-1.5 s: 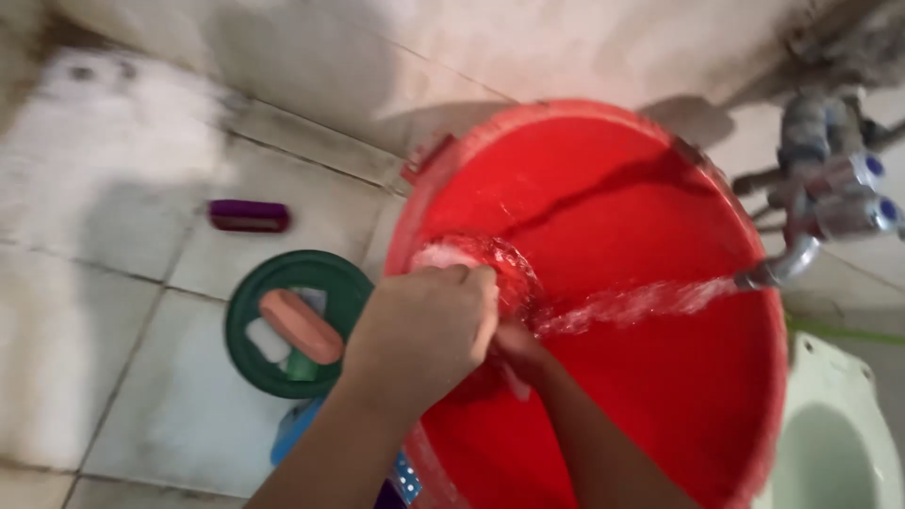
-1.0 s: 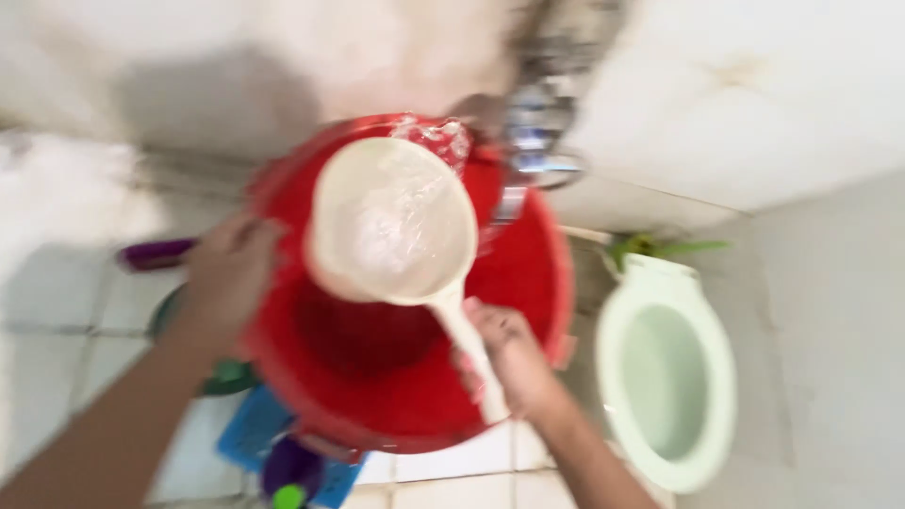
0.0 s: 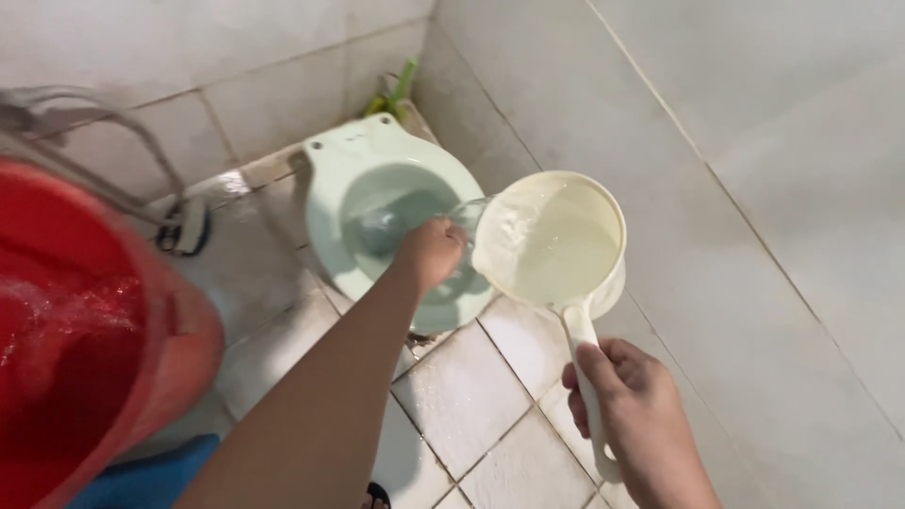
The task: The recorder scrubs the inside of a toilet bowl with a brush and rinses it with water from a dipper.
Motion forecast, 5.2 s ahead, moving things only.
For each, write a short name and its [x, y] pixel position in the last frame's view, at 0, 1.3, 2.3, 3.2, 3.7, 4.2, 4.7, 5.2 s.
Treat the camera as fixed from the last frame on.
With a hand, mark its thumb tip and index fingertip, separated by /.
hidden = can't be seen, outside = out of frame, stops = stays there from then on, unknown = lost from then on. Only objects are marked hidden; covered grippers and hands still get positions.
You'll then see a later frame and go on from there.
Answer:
cream plastic water dipper: [554, 252] [580, 80] outside outside outside [388, 222] [575, 213] [598, 181]
left hand: [456, 232]/[453, 241] [438, 165]/[435, 167] outside outside outside [290, 233]/[302, 218] [465, 211]/[462, 213] [475, 194]/[467, 198]
right hand: [580, 338]/[570, 379] [548, 235]/[578, 239] [122, 380]/[121, 359] [29, 316]/[45, 347] [9, 382]/[30, 424] [487, 354]/[480, 369] [610, 320]/[607, 359] [611, 290]/[614, 320]

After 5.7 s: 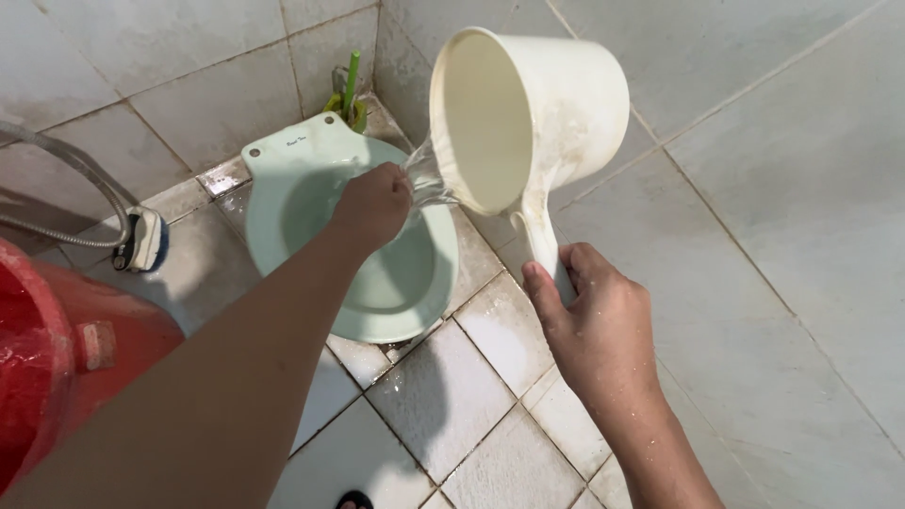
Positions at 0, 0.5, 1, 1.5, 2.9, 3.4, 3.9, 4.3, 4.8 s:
cream plastic water dipper: [526, 124] [515, 90] [309, 261] outside outside [269, 291] [499, 272] [533, 218] [522, 113]
left hand: [403, 183]/[406, 188] [380, 201]/[394, 188] [74, 320]/[83, 298] outside outside [197, 287]/[216, 294] [405, 259]/[408, 259] [427, 232]/[421, 234] [405, 184]/[402, 182]
right hand: [530, 269]/[550, 281] [512, 282]/[546, 275] [378, 426]/[391, 398] [81, 411]/[90, 393] outside [370, 435]/[370, 430] [534, 394]/[534, 414] [535, 340]/[552, 358] [503, 280]/[530, 284]

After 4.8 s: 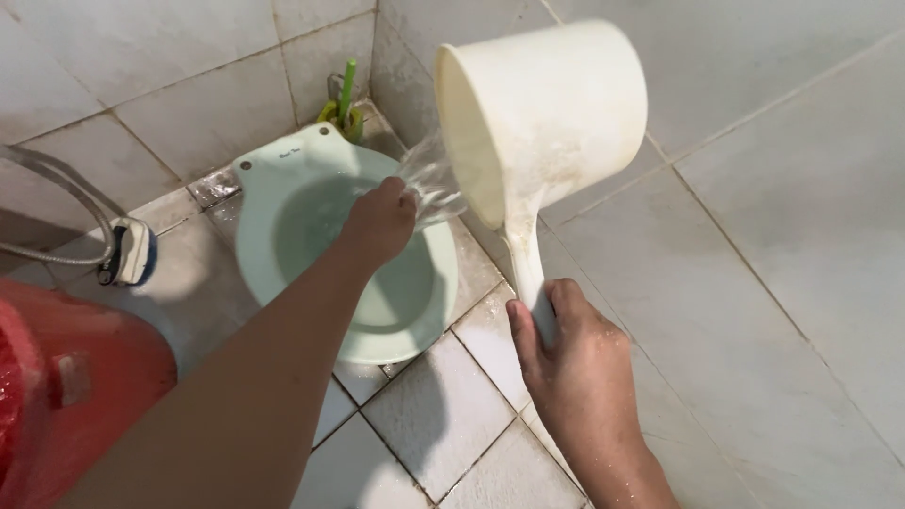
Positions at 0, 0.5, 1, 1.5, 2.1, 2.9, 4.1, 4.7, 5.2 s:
cream plastic water dipper: [537, 127] [432, 225] [60, 294] [67, 262] [64, 230] [68, 225] [79, 228] [92, 229] [79, 231]
left hand: [408, 195]/[405, 192] [160, 285]/[158, 270] [54, 349]/[42, 328] [105, 336]/[64, 359] [73, 330]/[55, 361] stops
right hand: [515, 305]/[544, 308] [439, 402]/[463, 382] [32, 471]/[79, 452] [26, 428]/[73, 407] [67, 377]/[91, 364] [78, 382]/[105, 375] [87, 369]/[108, 366] [102, 359]/[119, 365] [99, 359]/[116, 364]

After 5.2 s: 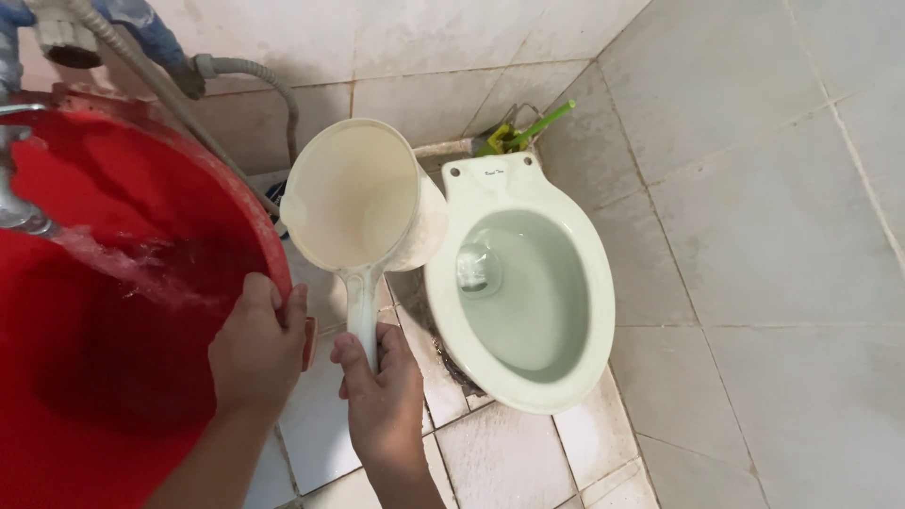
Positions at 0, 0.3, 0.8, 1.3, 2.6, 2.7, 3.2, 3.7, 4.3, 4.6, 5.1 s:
cream plastic water dipper: [362, 202] [356, 202] [366, 198] [359, 219] [282, 261] [264, 269] [193, 309] [165, 353] [219, 292] [242, 267] [242, 267]
left hand: [303, 289]/[276, 312] [303, 287]/[277, 312] [303, 287]/[278, 308] [302, 290]/[274, 310] [67, 352]/[98, 367] [45, 366]/[73, 382] outside/[8, 399] outside/[6, 340] [181, 310]/[202, 280] [333, 233]/[346, 207] [433, 178]/[444, 171]
right hand: [343, 334]/[344, 341] [337, 334]/[339, 337] [343, 334]/[345, 341] [353, 381]/[349, 386] [282, 488]/[287, 468] [267, 499]/[274, 477] outside [133, 485]/[169, 491] [218, 343]/[221, 323] [420, 231]/[401, 227] [590, 183]/[582, 178]

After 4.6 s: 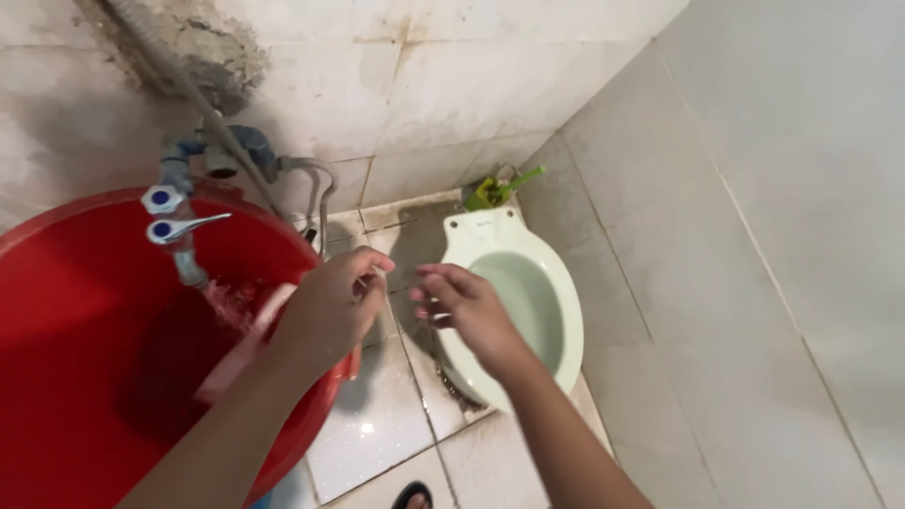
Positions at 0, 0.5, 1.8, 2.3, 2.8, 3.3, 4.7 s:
green-handled toilet brush: [518, 181] [518, 181] [538, 159] [644, 224] [516, 297] [493, 300] [498, 304]
left hand: [381, 283]/[388, 265] [437, 236]/[444, 230] [438, 224]/[444, 226] [449, 230]/[457, 230] [455, 236]/[466, 237] [449, 239]/[462, 241] [456, 232]/[464, 233]
right hand: [434, 278]/[419, 274] [552, 233]/[546, 228] [569, 158]/[579, 156] [708, 261]/[705, 269] [552, 312]/[557, 302] [526, 306]/[516, 301] [520, 311]/[521, 309]

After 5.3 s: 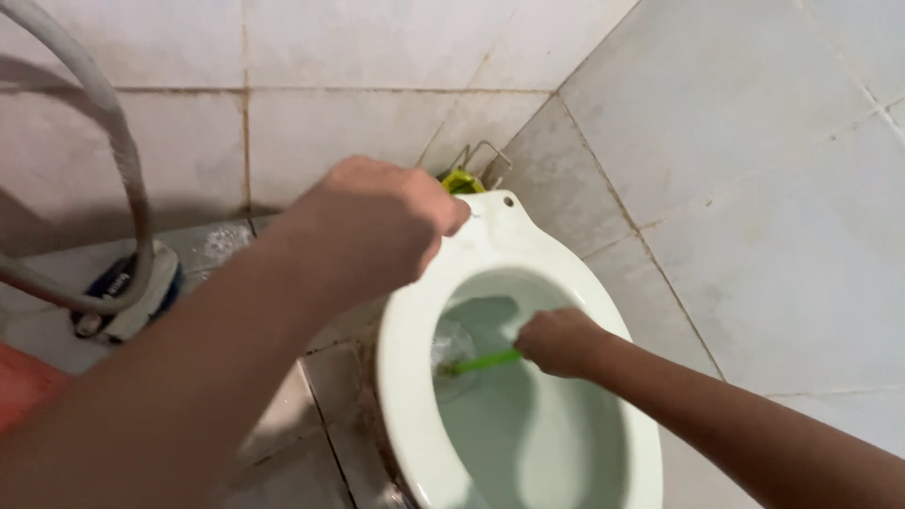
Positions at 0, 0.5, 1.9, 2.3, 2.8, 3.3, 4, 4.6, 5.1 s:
green-handled toilet brush: [484, 362] [477, 370] [483, 387] [479, 368] [479, 369] [489, 369] [486, 375] [471, 387] [476, 373]
left hand: [425, 228]/[442, 229] [431, 230]/[455, 231] [452, 284]/[469, 268] [454, 295]/[446, 288] [452, 286]/[449, 281] [455, 286]/[449, 281] [451, 293]/[448, 287] [459, 282]/[452, 280] [459, 277]/[455, 275]
right hand: [531, 357]/[532, 360] [519, 374]/[531, 376] [523, 396]/[531, 397] [532, 387]/[529, 381] [518, 382]/[524, 377] [526, 380]/[530, 380] [542, 395]/[547, 392] [515, 397]/[521, 395] [519, 389]/[510, 379]

